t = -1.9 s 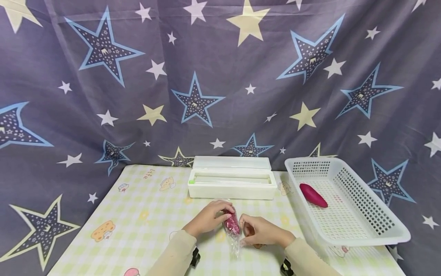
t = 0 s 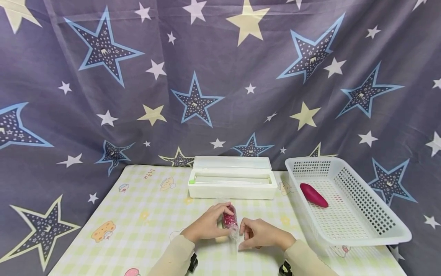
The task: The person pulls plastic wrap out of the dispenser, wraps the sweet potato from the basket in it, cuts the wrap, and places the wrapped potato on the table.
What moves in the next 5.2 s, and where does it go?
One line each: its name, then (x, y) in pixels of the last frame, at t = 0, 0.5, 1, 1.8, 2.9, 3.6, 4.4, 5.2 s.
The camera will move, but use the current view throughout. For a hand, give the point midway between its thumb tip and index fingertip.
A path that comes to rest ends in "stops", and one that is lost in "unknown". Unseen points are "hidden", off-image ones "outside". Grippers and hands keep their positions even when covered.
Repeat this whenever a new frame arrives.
left hand: (227, 223) (227, 223) (228, 226) (227, 217) (226, 216) (224, 213) (226, 215) (227, 210)
right hand: (235, 237) (230, 232) (227, 226) (229, 222) (228, 220) (228, 219) (227, 221) (227, 211)

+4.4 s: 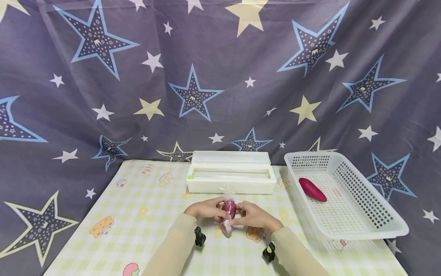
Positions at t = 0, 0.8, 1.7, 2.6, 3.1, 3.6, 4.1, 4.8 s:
right hand: (225, 217) (226, 206) (225, 210) (225, 216) (225, 217) (225, 217) (225, 217) (231, 211)

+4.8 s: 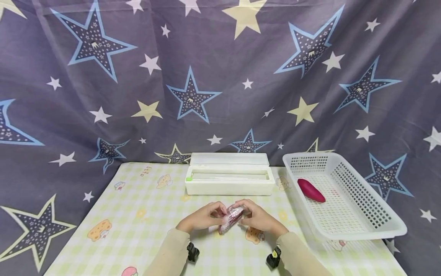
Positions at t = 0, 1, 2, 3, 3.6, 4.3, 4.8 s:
purple sweet potato in plastic wrap: (231, 219) (231, 206) (233, 208) (224, 202) (210, 201) (179, 197) (165, 196)
left hand: (221, 216) (225, 204) (216, 203) (212, 202) (195, 198) (162, 192) (148, 191)
right hand: (230, 212) (232, 202) (231, 205) (230, 197) (216, 198) (187, 195) (174, 198)

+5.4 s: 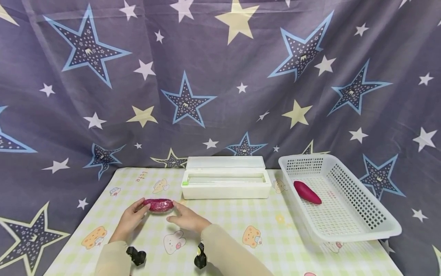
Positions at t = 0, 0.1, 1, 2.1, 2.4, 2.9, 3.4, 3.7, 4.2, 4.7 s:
left hand: (142, 200) (143, 199) (143, 200) (142, 199) (141, 197) (144, 195) (157, 186) (171, 184) (184, 180) (189, 181)
right hand: (165, 208) (166, 207) (167, 208) (167, 208) (172, 206) (182, 201) (202, 192) (217, 186) (238, 179) (250, 180)

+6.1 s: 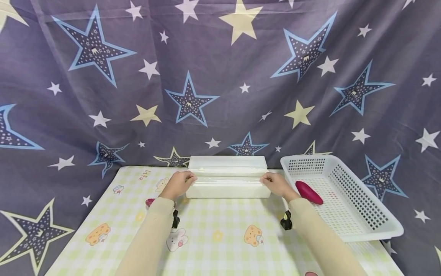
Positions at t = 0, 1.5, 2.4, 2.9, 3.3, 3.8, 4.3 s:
clear plastic wrap sheet: (228, 179) (227, 174) (227, 169) (227, 168) (227, 165) (228, 162) (229, 159)
left hand: (192, 178) (188, 167) (186, 157) (185, 156) (184, 153) (182, 150) (181, 145)
right hand: (256, 179) (260, 167) (265, 158) (267, 155) (269, 153) (272, 148) (277, 144)

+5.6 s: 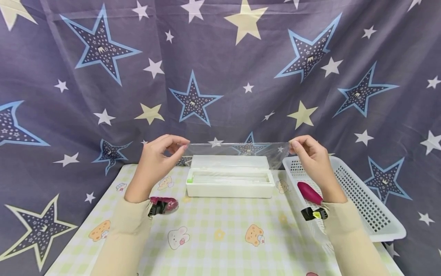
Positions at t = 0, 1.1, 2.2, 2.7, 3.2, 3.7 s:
clear plastic wrap sheet: (236, 157) (235, 170) (233, 192) (232, 201) (232, 211) (233, 218)
left hand: (182, 145) (185, 159) (190, 183) (189, 197) (191, 221) (191, 235)
right hand: (285, 144) (281, 164) (270, 188) (267, 199) (265, 222) (267, 236)

